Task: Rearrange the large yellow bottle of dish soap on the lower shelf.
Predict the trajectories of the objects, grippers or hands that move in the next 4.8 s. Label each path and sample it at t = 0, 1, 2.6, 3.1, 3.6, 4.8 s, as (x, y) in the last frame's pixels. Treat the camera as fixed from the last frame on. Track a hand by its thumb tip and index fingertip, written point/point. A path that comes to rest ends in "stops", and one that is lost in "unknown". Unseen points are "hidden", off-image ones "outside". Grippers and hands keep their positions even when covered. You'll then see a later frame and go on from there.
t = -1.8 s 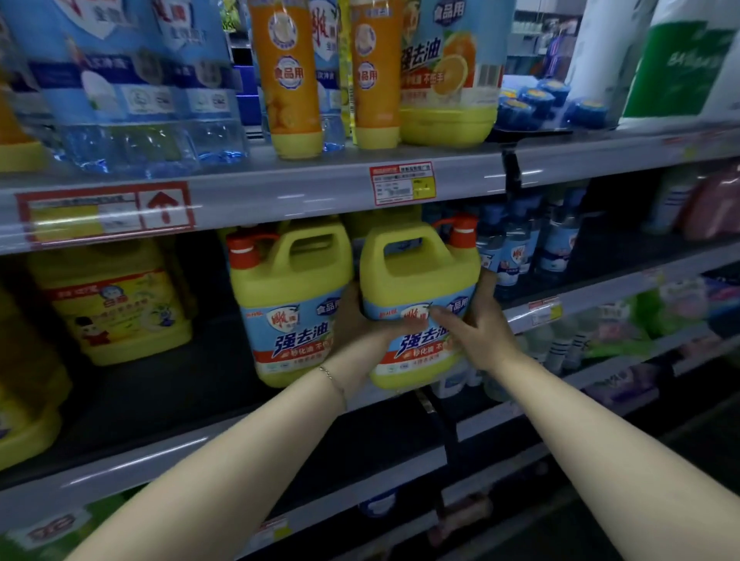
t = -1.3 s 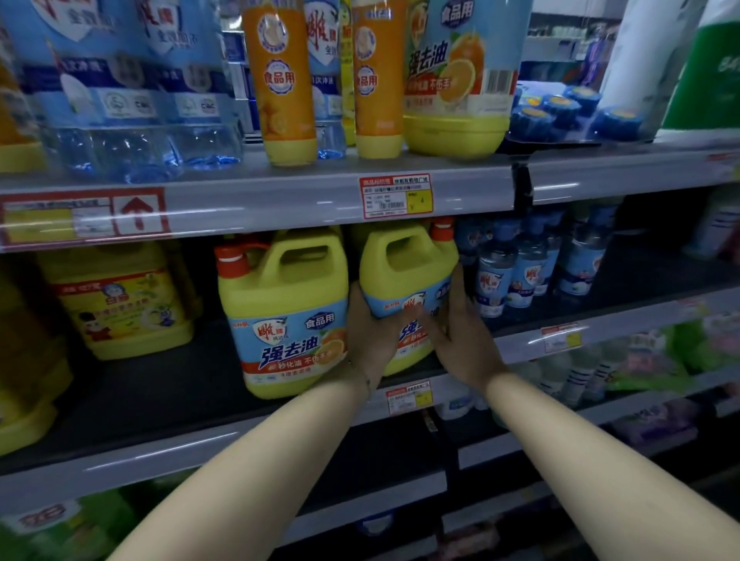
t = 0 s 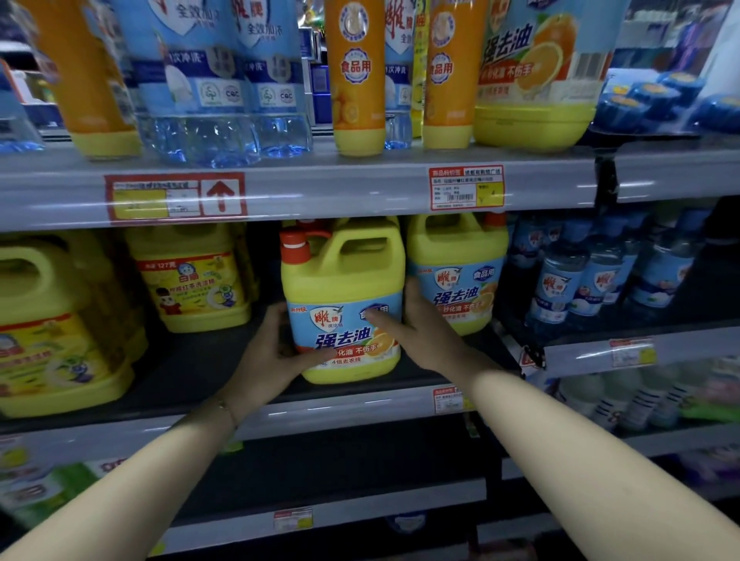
large yellow dish soap jug with blue label: (343, 303) (443, 295) stops
large yellow dish soap jug with blue label: hidden (338, 282) (223, 287) (232, 287) (267, 262) (289, 277)
large yellow dish soap jug with yellow and red label: hidden hidden (343, 263) (346, 274) (288, 292) (174, 301)
left hand: (338, 354)/(308, 309) (396, 346)/(395, 308) (245, 303)/(209, 286) (250, 310)/(214, 288) (281, 301)/(271, 275) (178, 337)/(115, 282)
right hand: (366, 311)/(381, 286) (399, 322)/(407, 292) (315, 311)/(293, 263) (336, 296)/(319, 279) (248, 316)/(257, 314) (198, 338)/(235, 292)

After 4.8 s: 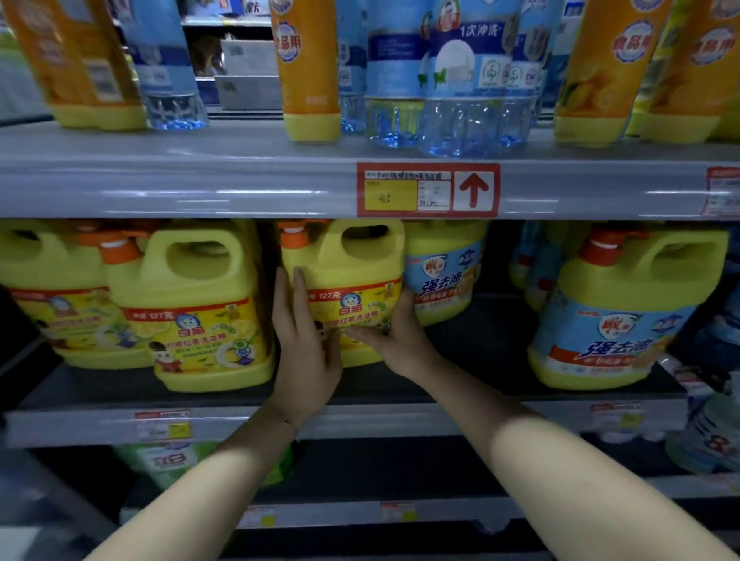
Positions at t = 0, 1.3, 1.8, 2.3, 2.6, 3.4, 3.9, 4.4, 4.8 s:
large yellow dish soap jug with blue label: (624, 310) (624, 310) (586, 307) (549, 304) (496, 286) (512, 279) (510, 279) (510, 281) (506, 284)
large yellow dish soap jug with blue label: (443, 272) (495, 260) (526, 266) (526, 266) hidden hidden hidden hidden hidden
large yellow dish soap jug with blue label: (437, 253) (437, 253) (437, 253) (437, 253) (437, 253) (437, 251) (438, 251) (441, 245) (450, 243)
large yellow dish soap jug with yellow and red label: (345, 291) (323, 289) stops
left hand: (333, 327)/(293, 269) (491, 285)/(457, 238) unknown
right hand: (348, 329)/(381, 283) (469, 276)/(501, 257) (492, 307)/(495, 311) (572, 328)/(573, 332) (502, 335)/(546, 276) (484, 332)/(478, 273) (488, 327)/(479, 272) (498, 327)/(522, 271) (509, 337)/(543, 273)

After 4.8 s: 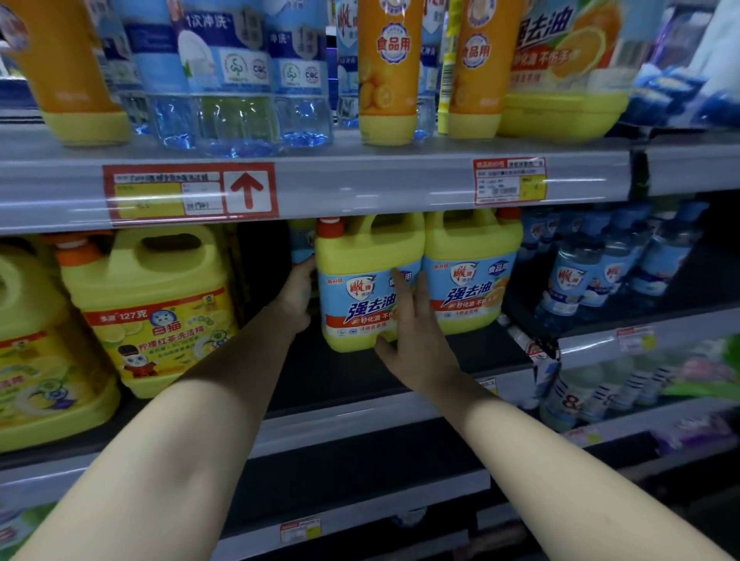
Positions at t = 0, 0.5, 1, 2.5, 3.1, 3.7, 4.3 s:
large yellow dish soap jug with blue label: (369, 282) (363, 283) (357, 284) (336, 289) stops
large yellow dish soap jug with yellow and red label: (44, 347) (44, 347) (44, 347) (44, 347) outside outside outside

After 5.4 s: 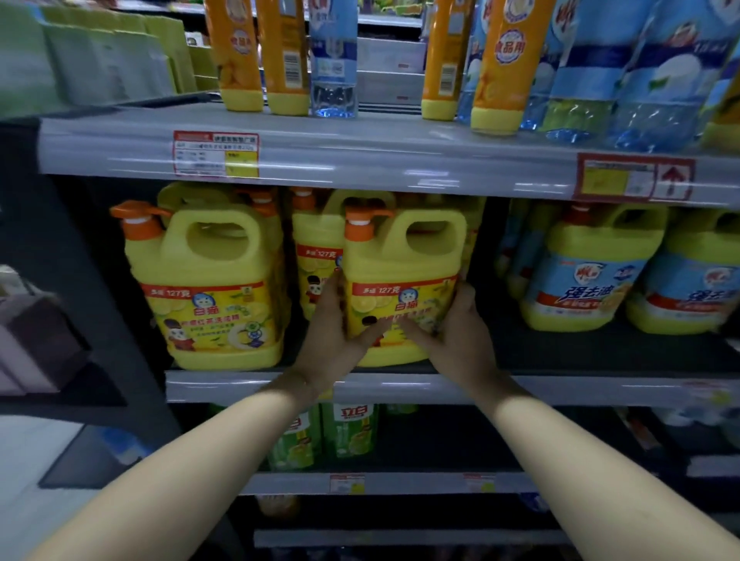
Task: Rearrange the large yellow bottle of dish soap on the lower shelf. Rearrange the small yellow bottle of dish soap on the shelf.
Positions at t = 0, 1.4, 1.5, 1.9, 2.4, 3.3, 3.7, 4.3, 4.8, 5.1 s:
large yellow dish soap jug with yellow and red label: (401, 287) (338, 285) stops
small yellow dish soap bottle with orange label: (509, 56) (509, 56) (509, 56) outside outside outside stops
small yellow dish soap bottle with orange label: (283, 52) (283, 52) (283, 52) (283, 52) (283, 52) (283, 52) (283, 52) (283, 52) (283, 52) outside
clear blue dish soap bottle: (333, 56) (333, 56) (333, 56) (333, 56) (333, 56) (333, 56) (333, 56) (334, 12) (338, 1) outside
left hand: (391, 316)/(354, 267) (440, 183)/(421, 171) (453, 116)/(436, 104) (552, 43)/(496, 20) (537, 50)/(501, 13) (236, 21)/outside (249, 34)/(214, 2) (252, 33)/(208, 1) (252, 38)/(208, 1) (256, 45)/(207, 2)
right hand: (400, 320)/(445, 282) (431, 205)/(444, 205) (451, 154)/(461, 155) (532, 83)/(545, 90) (545, 30)/(552, 18) (231, 8)/(244, 14) (234, 24)/(251, 15) (311, 55)/(344, 32) (316, 2)/outside (274, 12)/(286, 11)

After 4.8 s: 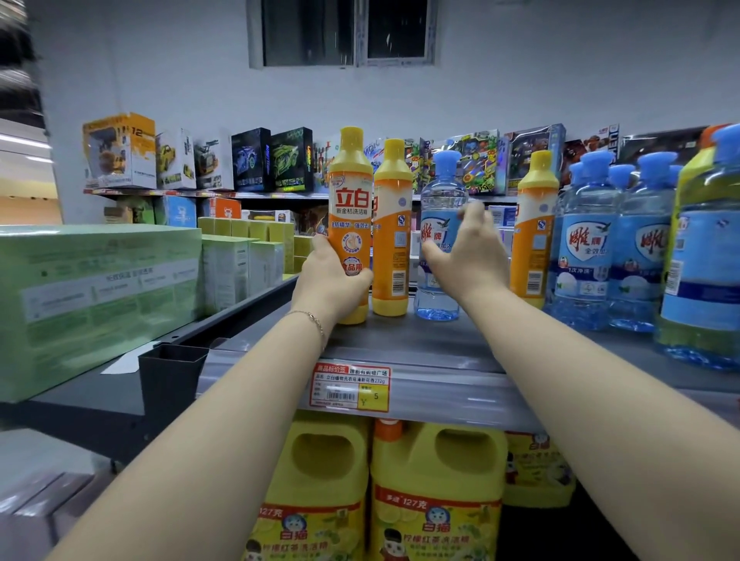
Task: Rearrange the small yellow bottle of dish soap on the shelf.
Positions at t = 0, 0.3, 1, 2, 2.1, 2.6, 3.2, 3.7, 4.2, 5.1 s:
clear blue dish soap bottle: (442, 236) (442, 232) (442, 232) (440, 238) (441, 238) (547, 244) (611, 245) stops
small yellow dish soap bottle with orange label: (533, 231) (533, 231) (533, 231) (533, 231) (533, 231) (533, 231) (533, 231) (541, 216) (530, 219) (445, 233)
left hand: (372, 266)/(340, 240) (374, 269)/(339, 241) (373, 285)/(328, 246) (373, 285)/(325, 248) (380, 266)/(310, 238) (538, 317)/(507, 281) (594, 328)/(596, 303) (537, 259)/(503, 248) (552, 261)/(532, 236) (491, 228)/(428, 224)
right hand: (426, 240)/(457, 218) (390, 245)/(399, 244) (369, 263)/(381, 253) (405, 261)/(445, 248) (409, 263)/(445, 250) (517, 278)/(540, 265) (586, 253)/(612, 252) (532, 277)/(541, 282) (531, 278)/(545, 282) (426, 273)/(450, 249)

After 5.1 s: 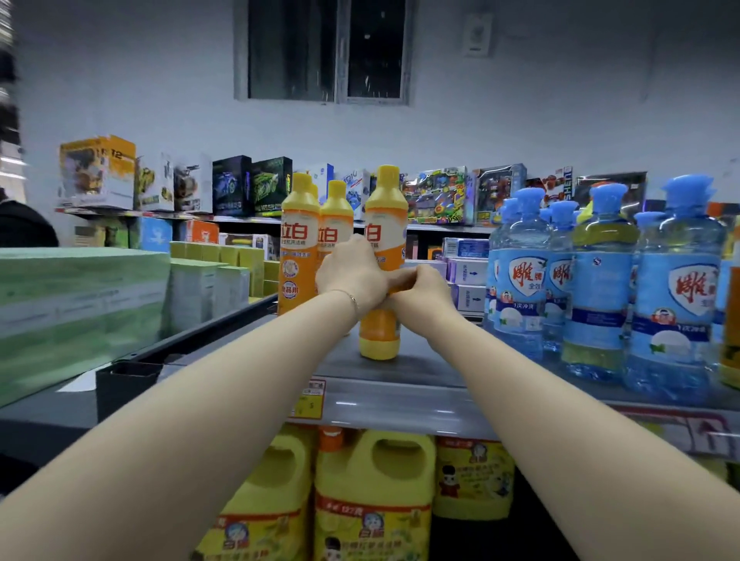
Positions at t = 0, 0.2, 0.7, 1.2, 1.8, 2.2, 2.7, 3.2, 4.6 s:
small yellow dish soap bottle with orange label: (384, 264) (359, 261) (343, 259) (333, 256) stops
small yellow dish soap bottle with orange label: (732, 312) (732, 312) (732, 312) (732, 312) (732, 312) outside outside (685, 233) (378, 260)
left hand: (420, 261)/(370, 256) (376, 264)/(350, 254) (344, 318)/(322, 246) (392, 303)/(381, 287) (703, 345)/(642, 299) (705, 349)/(629, 276) (713, 339)/(660, 268) (721, 275)/(642, 257) (350, 316)/(316, 284)
right hand: (365, 298)/(388, 278) (346, 294)/(360, 283) (331, 300)/(342, 288) (404, 299)/(412, 309) (689, 310)/(726, 332) outside outside (629, 302)/(669, 283) (342, 304)/(383, 285)

